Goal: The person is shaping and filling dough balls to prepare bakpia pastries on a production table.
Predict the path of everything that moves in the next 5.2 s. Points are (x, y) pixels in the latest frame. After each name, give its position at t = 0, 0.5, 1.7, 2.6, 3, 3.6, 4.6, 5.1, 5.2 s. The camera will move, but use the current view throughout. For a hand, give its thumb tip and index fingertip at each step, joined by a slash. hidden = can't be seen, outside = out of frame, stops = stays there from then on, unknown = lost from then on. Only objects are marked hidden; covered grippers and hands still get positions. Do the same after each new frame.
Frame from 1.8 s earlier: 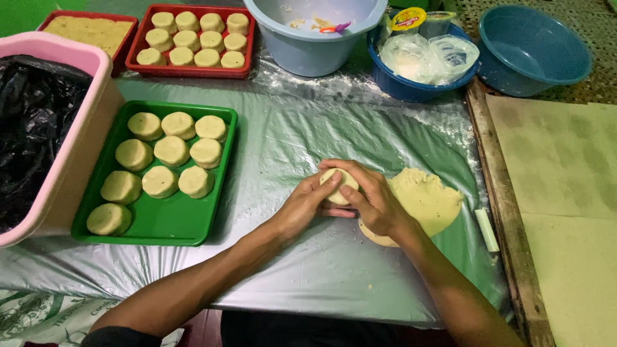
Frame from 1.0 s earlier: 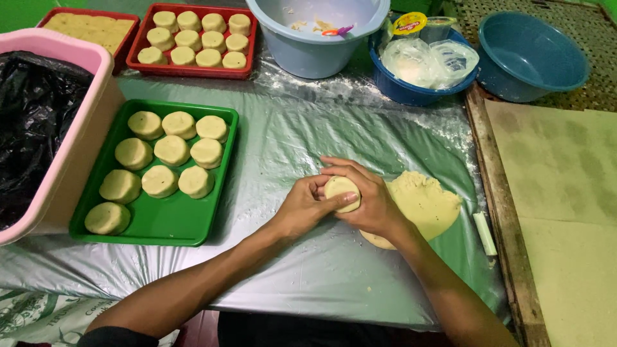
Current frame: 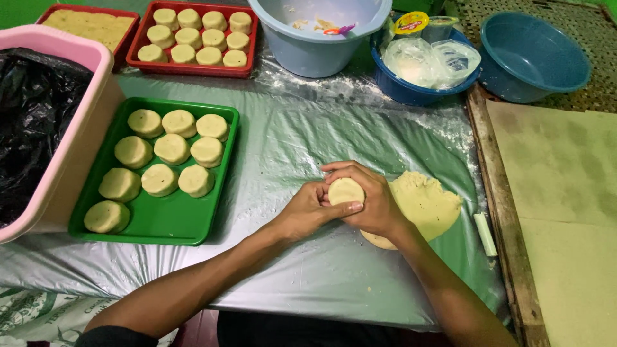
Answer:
round dough ball: (345, 193) (339, 184) (184, 203) (161, 220) (161, 219) (148, 222) stops
flat slab of dough: (421, 207) (421, 207) (421, 207) (421, 207) (421, 207) (421, 207) (403, 216) stops
left hand: (355, 207)/(349, 204) (351, 193)/(346, 188) (359, 272)/(355, 268) (277, 222)/(277, 224) (331, 246)/(327, 249) (352, 264)/(346, 268) (363, 262)/(360, 256) (370, 222)/(369, 209) (376, 222)/(376, 196)
right hand: (322, 202)/(327, 181) (341, 201)/(332, 168) (168, 216)/(153, 197) (175, 230)/(178, 224) (153, 231)/(156, 210) (203, 199)/(206, 187) (386, 169)/(402, 184) (376, 164)/(399, 189) (380, 162)/(399, 191)

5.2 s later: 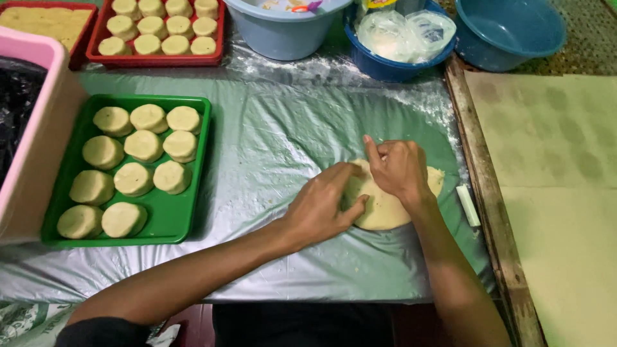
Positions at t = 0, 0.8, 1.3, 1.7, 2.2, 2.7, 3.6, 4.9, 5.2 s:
round dough ball: hidden (414, 146) (461, 153) (501, 163) (335, 159) (323, 156) (329, 163) (321, 166) (321, 171)
flat slab of dough: (389, 195) (388, 195) (399, 195) (404, 195) (392, 195) stops
left hand: (364, 202)/(363, 176) (381, 231)/(378, 180) (382, 220)/(378, 188) (379, 202)/(376, 187) (325, 135)/(353, 141) (354, 155)/(344, 157) (354, 161)/(354, 154) (343, 145)/(330, 169) (333, 137)/(331, 166)
right hand: (365, 140)/(387, 169) (419, 112)/(415, 147) (497, 109)/(484, 146) (599, 143)/(541, 170) (339, 161)/(339, 140) (379, 158)/(377, 146) (385, 170)/(381, 161) (378, 147)/(369, 135) (377, 149)/(371, 140)

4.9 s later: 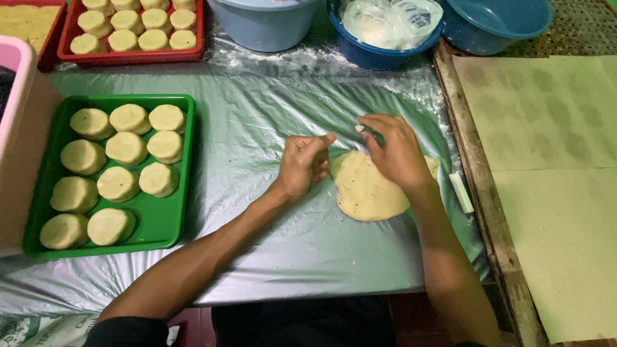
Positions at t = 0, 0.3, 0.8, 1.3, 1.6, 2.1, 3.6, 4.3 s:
round dough ball: (310, 159) (311, 163) (308, 158) (302, 149) (314, 161) hidden (304, 149) (324, 164)
left hand: (331, 136)/(320, 161) (320, 128)/(321, 158) (337, 134)/(340, 142) (330, 126)/(323, 154) (329, 131)/(340, 144) (295, 123)/(355, 144) (333, 135)/(322, 162) (339, 170)/(337, 167)
right hand: (367, 136)/(357, 125) (366, 138)/(360, 130) (323, 166)/(323, 160) (330, 172)/(329, 150) (325, 165)/(331, 130) (336, 147)/(329, 155) (361, 131)/(350, 128) (350, 166)/(350, 153)

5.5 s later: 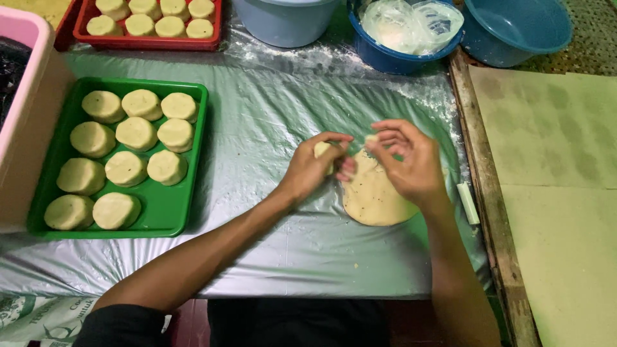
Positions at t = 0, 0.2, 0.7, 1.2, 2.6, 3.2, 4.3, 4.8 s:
round dough ball: (324, 154) (324, 153) (313, 146) (329, 163) (350, 173) (300, 141) (312, 146) (315, 136)
left hand: (344, 146)/(353, 141) (344, 135)/(352, 140) (347, 140)/(328, 162) (331, 125)/(343, 173) (308, 118)/(344, 131) (317, 128)/(329, 126) (283, 105)/(328, 132) (312, 121)/(322, 130)
right hand: (366, 148)/(373, 129) (340, 165)/(338, 152) (354, 148)/(357, 146) (356, 146)/(353, 150) (360, 130)/(345, 173) (306, 153)/(313, 108) (322, 144)/(305, 129) (299, 143)/(308, 101)

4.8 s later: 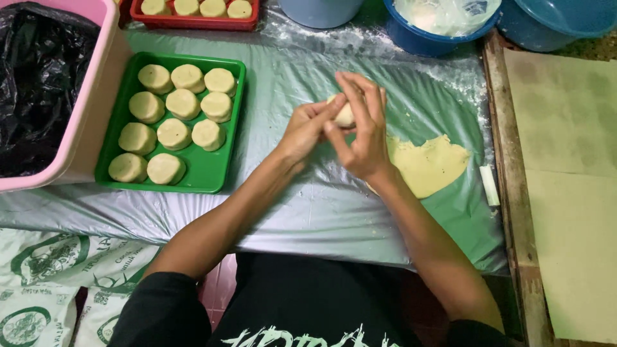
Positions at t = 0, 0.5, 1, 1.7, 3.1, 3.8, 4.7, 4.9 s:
round dough ball: (342, 112) (358, 112) (348, 119) (341, 121) (346, 123) (345, 122) stops
left hand: (340, 97)/(350, 107) (356, 117)/(356, 127) (350, 117)/(351, 116) (347, 133)/(353, 125) (348, 116)/(337, 89) (354, 129)/(344, 91) (358, 126)/(345, 97) (354, 130)/(342, 94)
right hand: (326, 117)/(338, 75) (338, 104)/(342, 79) (326, 127)/(349, 63) (323, 136)/(349, 61) (324, 133)/(330, 75) (322, 127)/(332, 75) (328, 119)/(332, 108) (315, 127)/(322, 86)

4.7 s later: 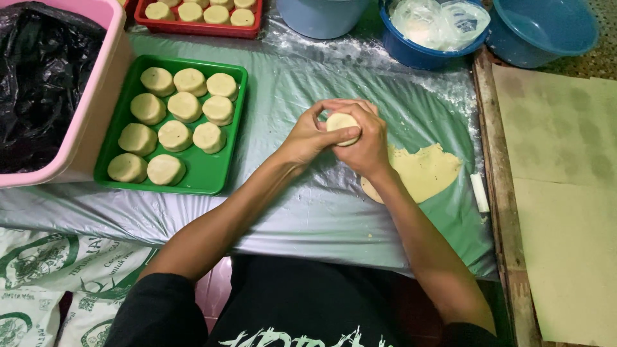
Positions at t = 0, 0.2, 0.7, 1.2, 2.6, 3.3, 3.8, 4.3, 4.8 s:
left hand: (355, 135)/(343, 109) (352, 139)/(340, 105) (343, 120)/(333, 95) (341, 119)/(335, 93) (356, 143)/(345, 99) (351, 126)/(338, 97) (346, 122)/(332, 97) (353, 136)/(339, 103) (354, 141)/(345, 101)
right hand: (327, 128)/(332, 118) (315, 135)/(324, 97) (319, 140)/(336, 90) (319, 142)/(322, 120) (321, 124)/(339, 117) (319, 134)/(325, 115) (313, 150)/(326, 119) (320, 148)/(323, 107) (324, 145)/(329, 101)

